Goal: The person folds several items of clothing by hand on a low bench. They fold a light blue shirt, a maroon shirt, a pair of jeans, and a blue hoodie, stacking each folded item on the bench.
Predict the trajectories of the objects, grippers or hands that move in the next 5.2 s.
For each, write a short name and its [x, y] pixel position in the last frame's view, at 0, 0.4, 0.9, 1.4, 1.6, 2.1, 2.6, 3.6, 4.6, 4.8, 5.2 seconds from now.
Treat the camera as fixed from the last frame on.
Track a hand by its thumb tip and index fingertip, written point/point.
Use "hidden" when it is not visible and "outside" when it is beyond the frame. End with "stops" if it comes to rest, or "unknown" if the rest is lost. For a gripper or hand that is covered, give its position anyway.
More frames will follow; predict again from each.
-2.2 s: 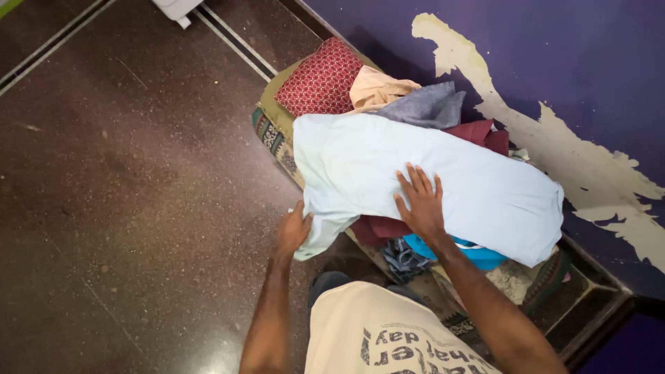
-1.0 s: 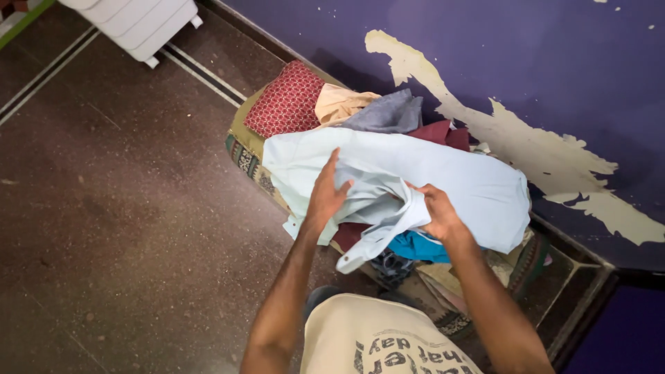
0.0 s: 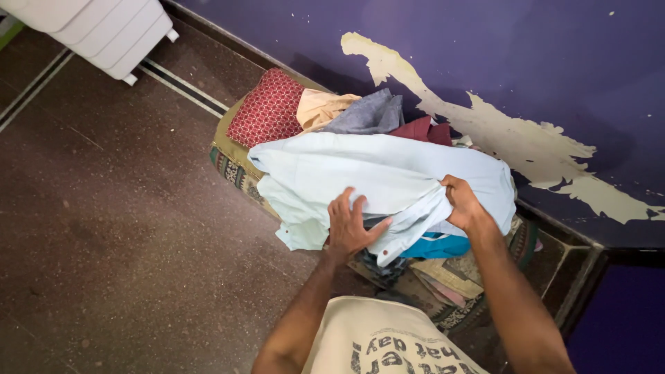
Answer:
left hand: [386, 220]/[363, 197] [348, 220]/[353, 211] [366, 226]/[367, 216] [368, 221]/[370, 214] [364, 224]/[368, 216] [372, 224]/[375, 209] [376, 172]/[373, 153] [393, 221]/[391, 210] [443, 162]/[442, 155] [472, 163]/[472, 151] [468, 164]/[475, 143]
right hand: [441, 181]/[423, 184] [435, 183]/[440, 181] [431, 186]/[448, 194] [467, 201]/[460, 201] [478, 199]/[476, 190] [510, 190]/[513, 167] [467, 213]/[489, 184] [504, 199]/[515, 177] [522, 166]/[525, 160] [506, 158]/[512, 156] [515, 163]/[515, 158]

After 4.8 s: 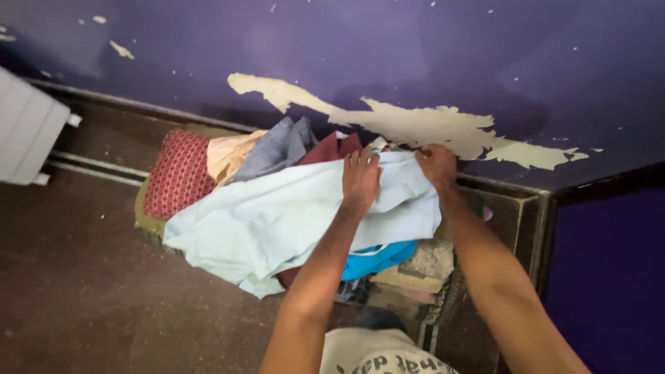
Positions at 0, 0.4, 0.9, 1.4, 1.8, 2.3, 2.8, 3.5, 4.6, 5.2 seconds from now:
light blue shirt: [304, 213] [304, 206] [310, 210] [307, 214] [305, 220] [304, 224] [301, 217] [304, 216] [285, 238] [302, 223]
left hand: [381, 169]/[378, 157] [380, 171]/[377, 150] [377, 171]/[389, 154] [376, 215]/[368, 200] [316, 247]/[315, 236] [272, 255]/[263, 250] [207, 248]/[205, 250] [219, 262]/[202, 260] [239, 246]/[237, 245] [206, 255]/[203, 237]
right hand: [418, 150]/[423, 146] [432, 148]/[432, 144] [412, 160]/[420, 160] [429, 150]/[431, 146] [369, 229]/[358, 205] [411, 213]/[393, 184] [262, 240]/[252, 217] [247, 259]/[235, 235] [252, 293]/[250, 283] [271, 240]/[277, 246]

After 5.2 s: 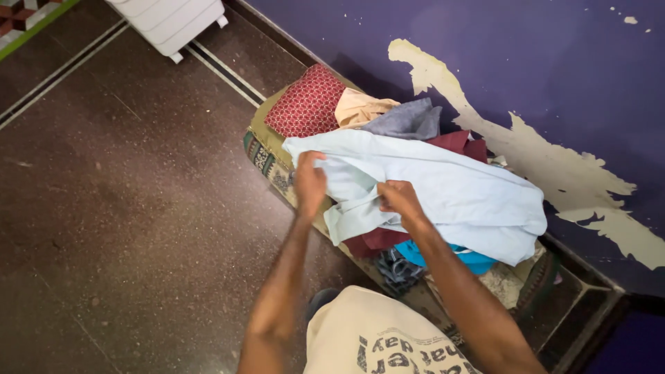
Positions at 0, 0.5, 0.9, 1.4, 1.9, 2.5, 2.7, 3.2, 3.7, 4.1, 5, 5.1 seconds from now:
light blue shirt: [416, 187] [414, 185] [410, 185] [409, 185] [409, 186] [413, 188] [417, 186] [414, 185] [409, 187] [404, 187] [438, 190] [441, 192]
left hand: [319, 173]/[323, 157] [305, 155]/[305, 146] [369, 217]/[361, 212] [459, 229]/[462, 201] [450, 222]/[460, 209] [423, 205]/[426, 201] [424, 217]/[426, 213] [393, 185]/[383, 161] [309, 160]/[289, 163] [296, 158]/[298, 154] [394, 168]/[380, 136] [423, 194]/[411, 157]
right hand: [379, 189]/[380, 197] [399, 169]/[387, 170] [406, 162]/[399, 168] [451, 188]/[463, 175] [453, 234]/[470, 200] [537, 195]/[534, 178] [538, 183]/[544, 168] [468, 190]/[480, 172] [411, 183]/[422, 161] [371, 203]/[375, 177] [391, 197]/[392, 182] [417, 186]/[405, 180]

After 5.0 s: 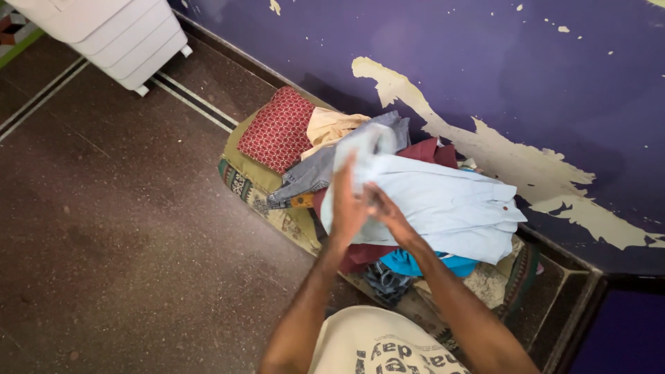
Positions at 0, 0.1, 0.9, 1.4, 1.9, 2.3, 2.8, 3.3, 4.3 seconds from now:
light blue shirt: [416, 199] [419, 201] [423, 204] [401, 197] [414, 206] [443, 203] [451, 213] stops
left hand: [370, 184]/[353, 155] [401, 206]/[386, 172] [363, 190]/[347, 174] [338, 175]/[338, 159] [348, 179]/[347, 163] [484, 219]/[487, 190] [454, 207]/[455, 178] [410, 168]/[405, 162] [428, 181]/[417, 161]
right hand: [372, 211]/[371, 195] [395, 197]/[383, 192] [427, 187]/[454, 168] [392, 191]/[418, 170] [381, 206]/[398, 181] [472, 194]/[458, 189] [489, 194]/[501, 185] [445, 198]/[452, 178] [434, 207]/[441, 180]

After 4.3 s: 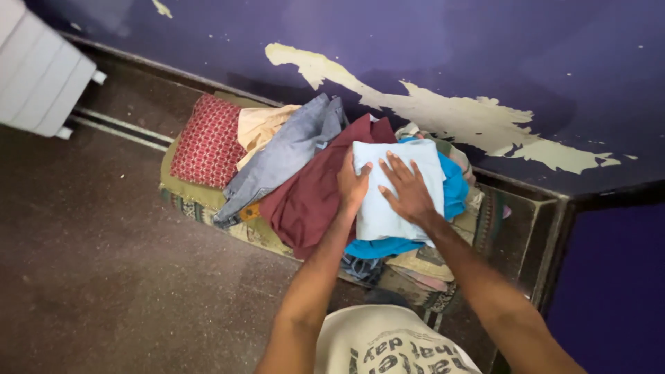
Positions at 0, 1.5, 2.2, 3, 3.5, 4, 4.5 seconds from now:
light blue shirt: [399, 190] [340, 175] [332, 184] [331, 195] [334, 200] [344, 195] [334, 194]
left hand: [371, 163]/[355, 145] [331, 206]/[324, 192] [359, 200]/[348, 179] [287, 197]/[287, 200] [285, 204]/[279, 193] [326, 192]/[295, 174] [297, 193]/[268, 188]
right hand: [381, 189]/[381, 159] [370, 169]/[386, 149] [356, 198]/[345, 189] [363, 180]/[368, 164] [379, 182]/[379, 170] [323, 191]/[323, 161] [338, 176]/[349, 150]

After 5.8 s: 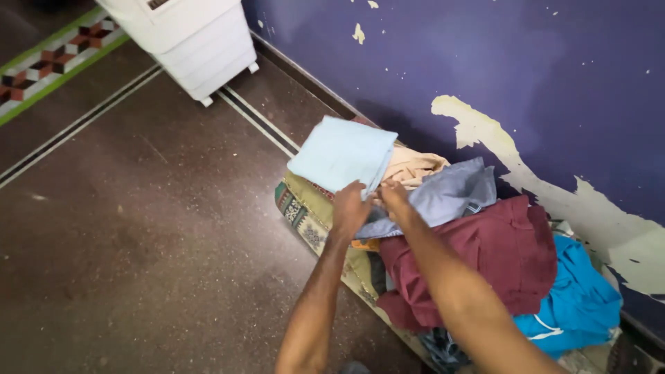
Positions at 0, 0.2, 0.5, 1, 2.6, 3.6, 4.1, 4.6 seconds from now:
maroon trousers: [478, 260] [478, 260] [478, 260] [478, 260] [464, 275] [621, 306] [456, 254] [458, 261]
left hand: [380, 200]/[368, 185] [355, 188]/[349, 172] [355, 201]/[355, 180] [349, 216]/[350, 190] [429, 251]/[451, 238] [480, 286]/[471, 284] [417, 305]/[411, 293] [443, 301]/[439, 299]
right hand: [381, 181]/[381, 180] [375, 201]/[386, 179] [359, 220]/[360, 201] [399, 262]/[395, 240] [530, 289]/[520, 277] outside [503, 264]/[522, 243] [521, 228]/[557, 207]

